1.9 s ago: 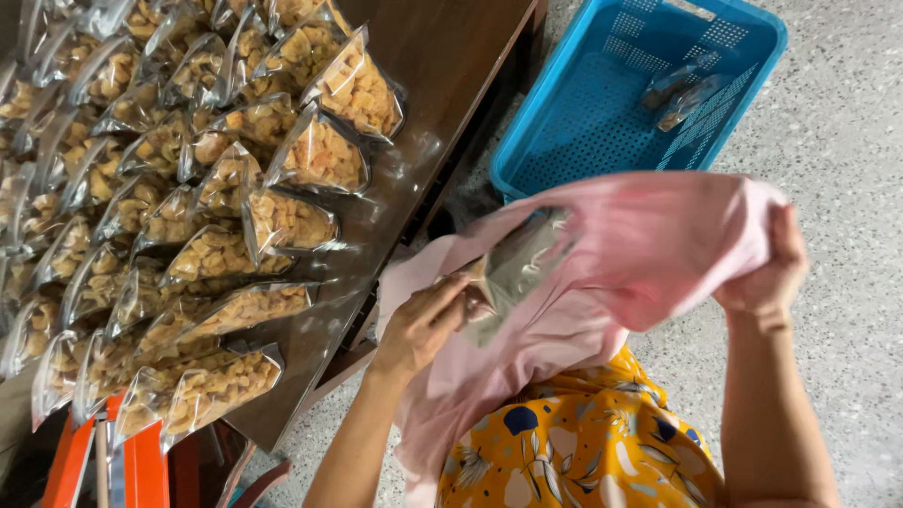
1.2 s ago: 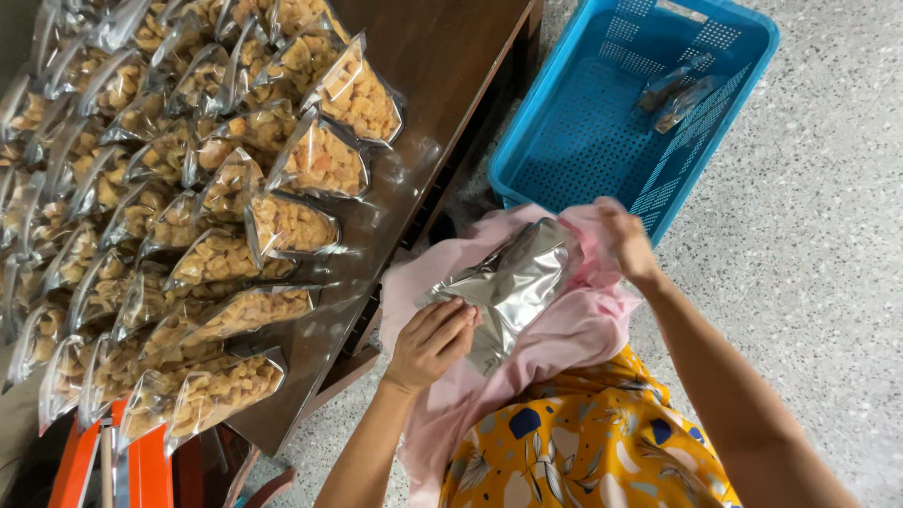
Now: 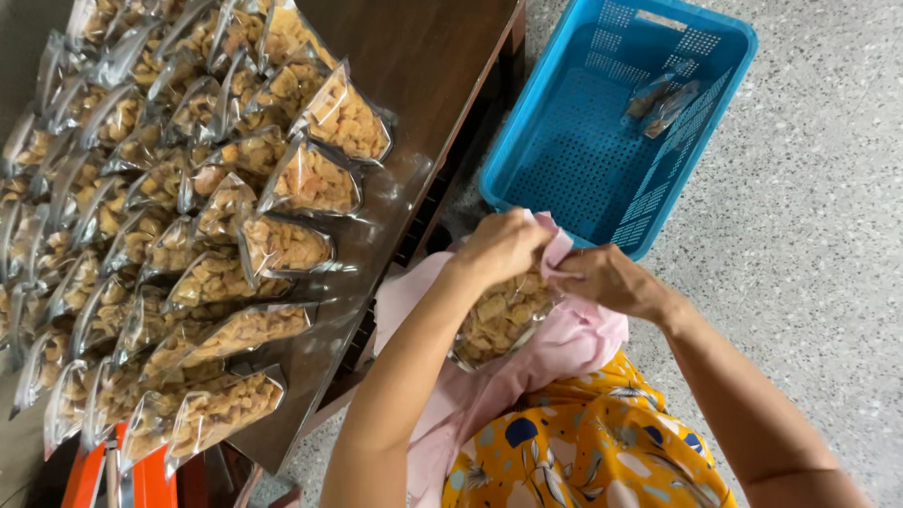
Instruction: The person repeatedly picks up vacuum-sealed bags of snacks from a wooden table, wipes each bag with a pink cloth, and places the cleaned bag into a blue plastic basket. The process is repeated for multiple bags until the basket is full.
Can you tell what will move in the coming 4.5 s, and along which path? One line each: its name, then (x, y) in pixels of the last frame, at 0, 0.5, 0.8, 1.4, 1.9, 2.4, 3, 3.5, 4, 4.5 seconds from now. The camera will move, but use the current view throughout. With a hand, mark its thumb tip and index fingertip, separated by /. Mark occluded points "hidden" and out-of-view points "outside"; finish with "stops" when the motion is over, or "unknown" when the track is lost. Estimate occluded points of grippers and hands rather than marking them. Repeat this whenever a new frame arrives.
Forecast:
clear and silver snack bag: (501, 313) (494, 292) (501, 291) (494, 291) (505, 295) (514, 297) (508, 303) (509, 300) (507, 300) (495, 301)
left hand: (531, 243)/(540, 234) (509, 242)/(511, 238) (509, 237)/(508, 231) (497, 235)/(497, 233) (508, 235)/(503, 236) (538, 234)/(514, 223) (523, 243)/(512, 215) (509, 230)/(511, 226) (513, 230)/(514, 228) (511, 249)/(513, 231)
right hand: (561, 296)/(551, 283) (549, 277)/(549, 266) (540, 265)/(535, 256) (557, 276)/(551, 270) (587, 290)/(578, 287) (656, 222)/(634, 215) (529, 247)/(532, 232) (523, 244)/(534, 243) (566, 281)/(569, 269) (567, 252)/(568, 243)

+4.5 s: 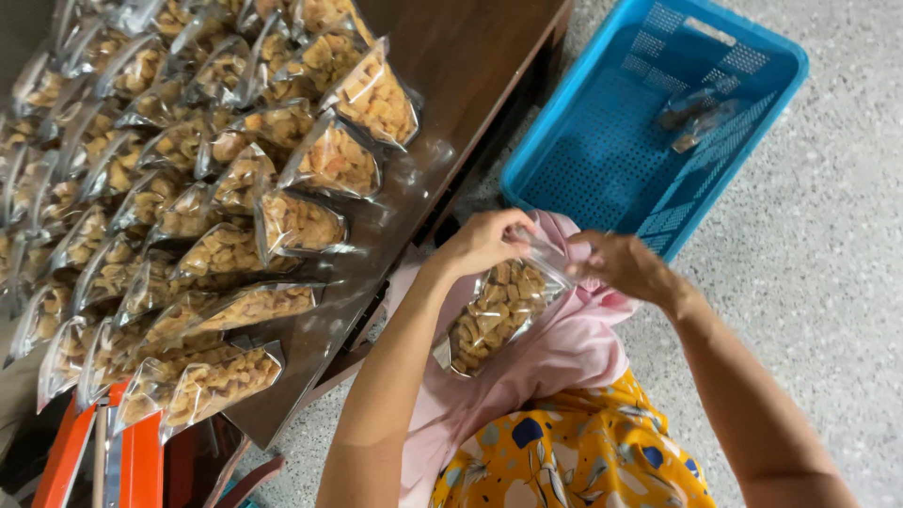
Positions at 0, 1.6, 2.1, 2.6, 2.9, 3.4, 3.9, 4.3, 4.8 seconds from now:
pink cloth: (529, 353) (509, 345) (509, 345) (509, 345) (509, 345) (509, 345) (542, 305) (554, 296) (520, 301)
clear and silver snack bag: (504, 303) outside outside outside outside outside hidden hidden hidden
clear and silver snack bag: (701, 126) (701, 126) (731, 113) (666, 82) (559, 146) (495, 219) (483, 248) (481, 261) (456, 289)
left hand: (527, 253)/(530, 234) outside (494, 125)/(498, 115) (593, 182)/(552, 145) (546, 209)/(493, 184) (433, 238)/(432, 240) (418, 266)/(423, 264) (421, 275)/(425, 269) (460, 305)/(460, 290)
right hand: (581, 260)/(583, 251) (701, 185)/(710, 177) (706, 165)/(714, 160) (650, 194)/(671, 182) (528, 256)/(537, 244) (581, 239)/(584, 218) (710, 206)/(699, 207) (758, 207)/(719, 211) (484, 309)/(501, 301)

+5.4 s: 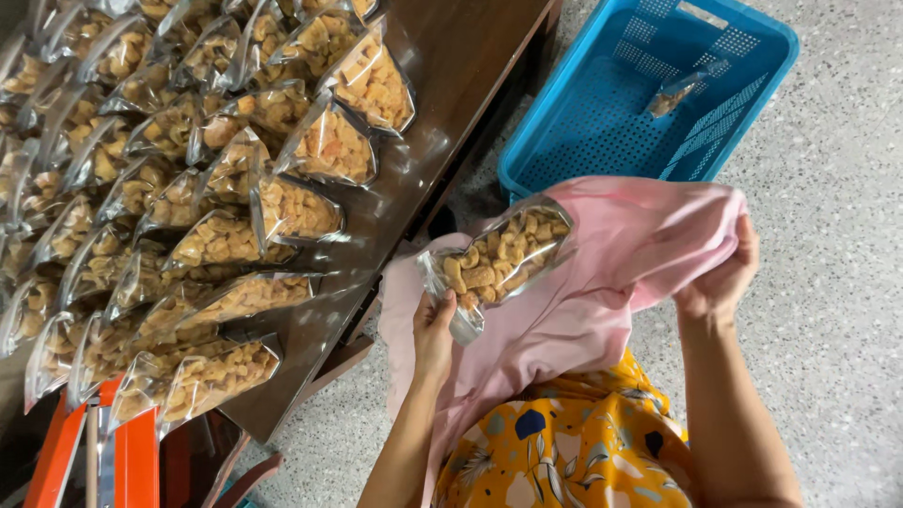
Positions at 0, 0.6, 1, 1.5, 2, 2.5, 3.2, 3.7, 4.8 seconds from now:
pink cloth: (564, 296) (522, 332) (569, 292) (526, 316) (509, 305) (547, 296) (522, 354) (521, 359) (543, 341)
clear and silver snack bag: (501, 258) (492, 275) (498, 260) (482, 285) (469, 318) (482, 316) (509, 302) (502, 303) (501, 309)
left hand: (451, 294)/(456, 284) (460, 299)/(461, 288) (451, 299)/(450, 291) (455, 311)/(461, 301) (452, 306)/(457, 300) (466, 316)/(476, 299) (512, 247)/(512, 240) (507, 246)/(505, 243) (527, 243)/(499, 235)
right hand: (726, 222)/(693, 205) (525, 235)/(520, 220) (743, 228)/(700, 218) (499, 243)/(500, 227) (511, 299)/(509, 286) (647, 201)/(613, 190) (547, 265)/(567, 271) (573, 306)/(574, 304) (619, 253)/(609, 242)

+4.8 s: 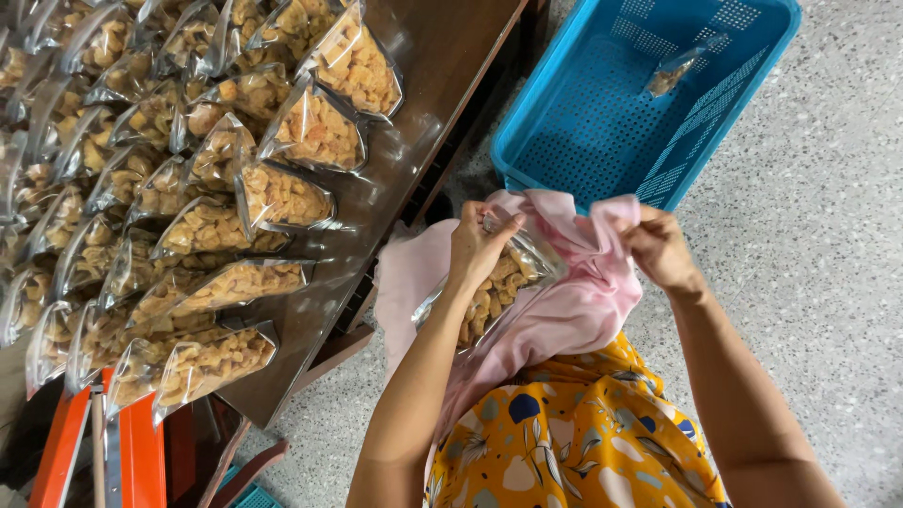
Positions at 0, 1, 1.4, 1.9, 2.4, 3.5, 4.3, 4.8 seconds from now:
pink cloth: (536, 317) (521, 330) (519, 330) (523, 326) (525, 323) (515, 322) stops
clear and silver snack bag: (497, 286) (495, 288) (498, 284) (499, 283) (475, 296) outside stops
clear and silver snack bag: (677, 71) (677, 71) (677, 71) (677, 71) (677, 71) (677, 71) (723, 78) (656, 76)
left hand: (523, 219)/(494, 211) (518, 231)/(499, 208) (501, 225)/(505, 217) (511, 215)/(509, 216) (511, 239)/(509, 230) outside (506, 92)/(500, 55) (519, 101)/(507, 63)
right hand: (615, 228)/(605, 218) (524, 242)/(530, 222) (527, 239)/(538, 230) (546, 256)/(567, 254) (564, 255)/(560, 242) (652, 135)/(650, 132) (701, 114)/(711, 110) (658, 129)/(677, 117)

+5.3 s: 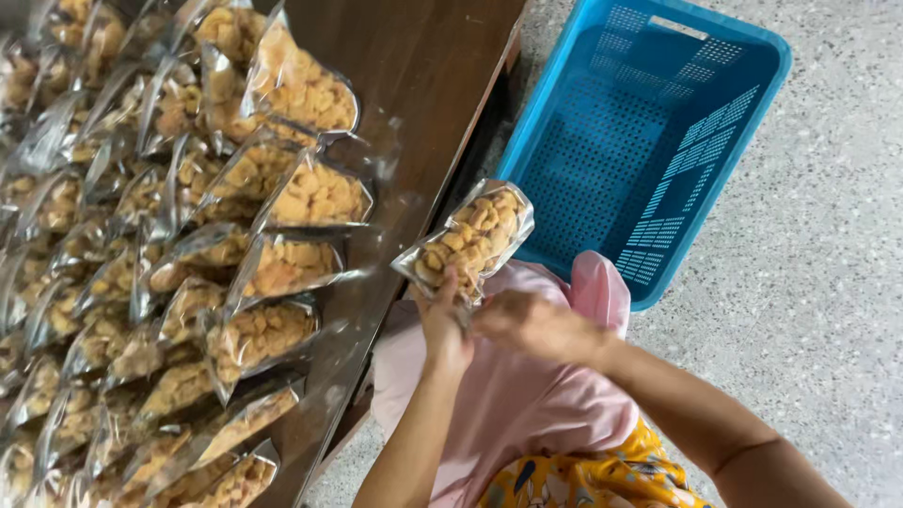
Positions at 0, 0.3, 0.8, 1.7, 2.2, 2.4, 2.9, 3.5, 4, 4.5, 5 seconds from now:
pink cloth: (515, 388) (518, 369) (586, 287) (521, 360) (515, 333) (514, 358) (583, 328) (543, 362) (511, 358) (535, 334) (530, 375)
clear and silver snack bag: (468, 243) (445, 300) (468, 349) (468, 359) (461, 392) (464, 387) (488, 405) (494, 405) (470, 431) (457, 479) (500, 392)
left hand: (452, 270)/(427, 257) (408, 330)/(412, 306) (433, 366)/(437, 332) (449, 361)/(452, 346) (469, 369)/(475, 358) (458, 373)/(463, 362) (456, 391)/(449, 390) (465, 404)/(465, 400) (460, 401)/(461, 398) (466, 427)/(475, 413) (501, 302)/(493, 283)
right hand: (511, 320)/(491, 304) (581, 223)/(598, 227) (748, 255)/(688, 229) (505, 287)/(510, 269) (497, 388)/(488, 368) (494, 321)/(486, 306) (805, 336)/(721, 303) (557, 265)/(545, 259) (479, 362)/(483, 337) (673, 287)/(616, 267) (572, 358)/(571, 346)

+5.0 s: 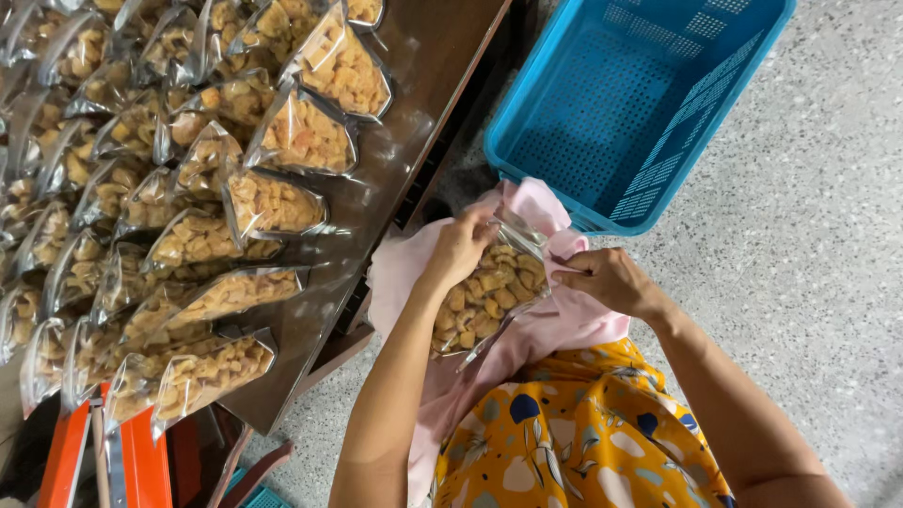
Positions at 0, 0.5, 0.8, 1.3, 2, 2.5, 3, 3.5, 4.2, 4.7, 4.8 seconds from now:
pink cloth: (515, 325) (507, 322) (505, 330) (506, 330) (521, 323) (504, 330) (504, 338) (507, 332) (507, 333) (469, 301) (469, 301)
clear and silver snack bag: (491, 289) (487, 263) (492, 269) (495, 273) (499, 276) (489, 273) (497, 279) (496, 280) (479, 304) (458, 97) (445, 17)
left hand: (498, 226)/(491, 209) (486, 205)/(484, 197) (504, 211)/(504, 203) (501, 213)/(499, 208) (532, 223)/(506, 196) (522, 226)/(511, 194) (505, 217)/(505, 211) (511, 211)/(507, 213) (520, 259)/(521, 248) (427, 36)/(436, 49) outside
right hand: (560, 282)/(560, 275) (551, 265)/(552, 253) (539, 247)/(539, 237) (570, 274)/(567, 264) (600, 251)/(593, 236) (538, 253)/(539, 224) (524, 229)/(534, 225) (548, 262)/(558, 264) (578, 265)/(575, 250) (551, 22)/(515, 36) outside

